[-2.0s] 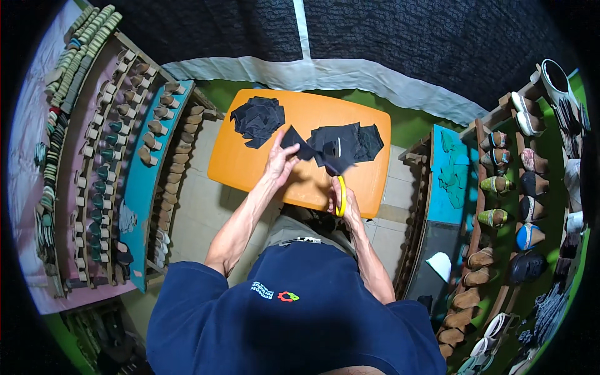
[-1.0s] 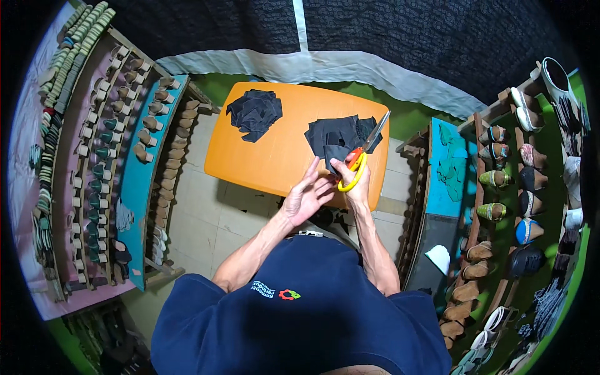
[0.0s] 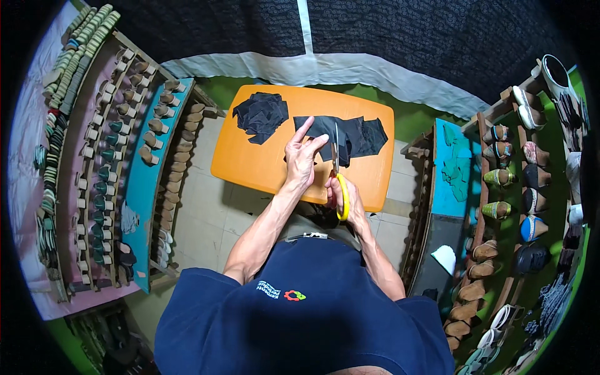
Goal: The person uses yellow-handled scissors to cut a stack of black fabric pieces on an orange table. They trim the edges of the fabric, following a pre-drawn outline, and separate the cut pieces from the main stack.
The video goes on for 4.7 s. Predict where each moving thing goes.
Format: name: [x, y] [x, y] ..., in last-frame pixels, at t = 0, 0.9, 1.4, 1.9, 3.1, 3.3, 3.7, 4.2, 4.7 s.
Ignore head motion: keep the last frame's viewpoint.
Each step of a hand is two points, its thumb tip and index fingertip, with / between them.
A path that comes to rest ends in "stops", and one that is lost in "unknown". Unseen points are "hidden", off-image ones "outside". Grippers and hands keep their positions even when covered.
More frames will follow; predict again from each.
yellow-handled scissors: [338, 175] [334, 171] [337, 172] [338, 169] [341, 188] [338, 186] [341, 182] [335, 186] [339, 192]
black fabric piece: [321, 131] [312, 130] [310, 128] [313, 132] [313, 157] [315, 159] [317, 159] [313, 164] [306, 172]
left hand: [325, 139]/[313, 118] [316, 140]/[307, 118] [316, 135]/[308, 116] [323, 144]/[317, 123] [320, 153]/[317, 137] [326, 158]/[322, 139] [331, 159]/[327, 139] [321, 154]/[319, 144] [311, 168]/[306, 159]
right hand: [332, 178]/[331, 191] [327, 176]/[330, 191] [332, 178]/[340, 194] [335, 173]/[332, 189] [335, 193]/[336, 206] [330, 193]/[334, 203] [331, 189]/[338, 202] [327, 192]/[336, 209] [332, 196]/[339, 213]

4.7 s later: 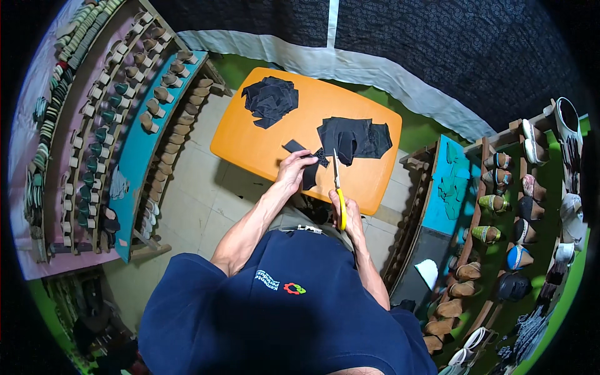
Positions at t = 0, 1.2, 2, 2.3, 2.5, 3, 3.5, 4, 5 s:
yellow-handled scissors: [338, 188] [329, 185] [333, 180] [333, 179] [333, 180] [336, 179] [339, 177] [341, 173] [341, 171]
black fabric piece: [307, 163] [314, 139] [319, 144] [318, 144] [315, 136] [322, 138] [325, 138] [329, 138] [331, 142]
left hand: [313, 160]/[310, 150] [320, 151]/[323, 123] [323, 157]/[328, 127] [324, 154]/[327, 126] [317, 138]/[319, 120] [325, 146]/[327, 127] [329, 147]/[331, 125] [334, 151]/[331, 125] [338, 159]/[336, 133]
right hand: [331, 192]/[334, 210] [320, 195]/[328, 206] [322, 188]/[328, 200] [322, 188]/[329, 201] [323, 188]/[331, 201] [324, 187]/[331, 200] [328, 185]/[337, 197] [329, 180]/[335, 191] [327, 178]/[337, 192]

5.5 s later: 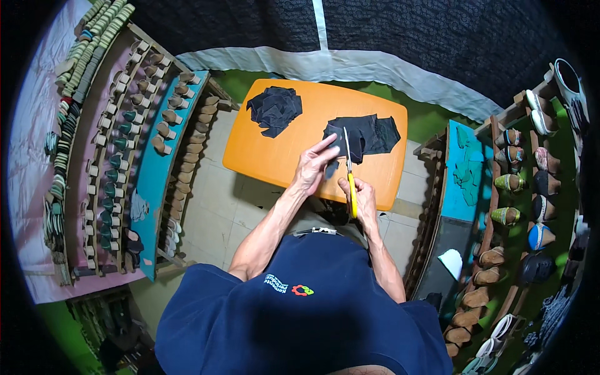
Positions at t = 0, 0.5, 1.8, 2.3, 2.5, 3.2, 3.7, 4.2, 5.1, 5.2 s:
yellow-handled scissors: [350, 172] [343, 184] [352, 195] [350, 204] [361, 193] [352, 171] [368, 183] [377, 207] [370, 212] [370, 211]
black fabric piece: [334, 147] [317, 149] [295, 164] [272, 114] [277, 122] [254, 117] hidden hidden hidden hidden
black fabric piece: [356, 147] [356, 147] [356, 147] [356, 147] [356, 147] [356, 147] [356, 147] [345, 155] [300, 162] [302, 162]
left hand: [336, 152]/[334, 135] [325, 149]/[325, 137] [302, 171]/[292, 145] [285, 128]/[264, 117] [285, 136]/[276, 131] [235, 124]/[239, 125] [308, 130]/[300, 116] [347, 143]/[342, 141] [326, 168]/[326, 159] [315, 164]/[311, 160]
right hand: [338, 181]/[348, 195] [335, 193]/[341, 203] [346, 202]/[355, 216] [342, 204]/[355, 216] [351, 198]/[361, 212] [342, 176]/[354, 190] [358, 186]/[366, 203] [368, 208]/[372, 227] [362, 216]/[371, 232] [361, 215]/[371, 232]

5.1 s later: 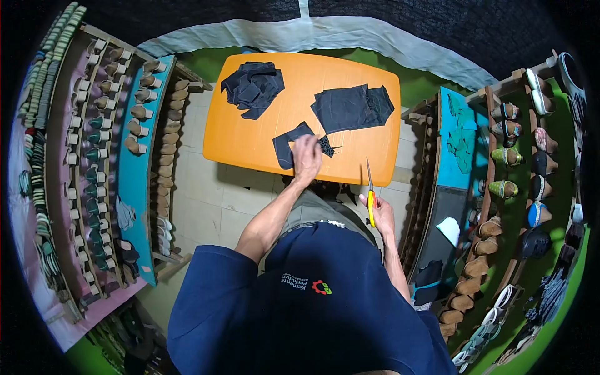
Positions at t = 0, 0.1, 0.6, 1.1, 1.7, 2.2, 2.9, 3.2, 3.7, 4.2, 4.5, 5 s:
yellow-handled scissors: [370, 191] [370, 190] [362, 179] [315, 148] [341, 99] [355, 114] [323, 147] [317, 147] [320, 147] stops
black fabric piece: [289, 144] [290, 143] [291, 139] [242, 122] [286, 115] [268, 107] [269, 120] [264, 125] [263, 124] [265, 123] [264, 122] [257, 118]
left hand: [318, 147]/[316, 137] [304, 143]/[300, 139] [307, 137]/[300, 132] [253, 128]/[245, 117] [305, 128]/[284, 103] [291, 102]/[270, 83] [306, 113]/[275, 93] [301, 113]/[270, 96] [298, 113]/[270, 97] [303, 115]/[272, 97] [302, 115]/[273, 95] [294, 116]/[271, 92]
right hand: [362, 196]/[372, 211] [362, 196]/[372, 211] [353, 188]/[365, 192] [320, 156]/[326, 143] [310, 119]/[324, 110] [338, 124]/[341, 128] [314, 155]/[314, 166] [309, 155]/[311, 166] [314, 151]/[311, 167] [313, 151]/[314, 165] [315, 149]/[317, 166] [313, 153]/[321, 167]

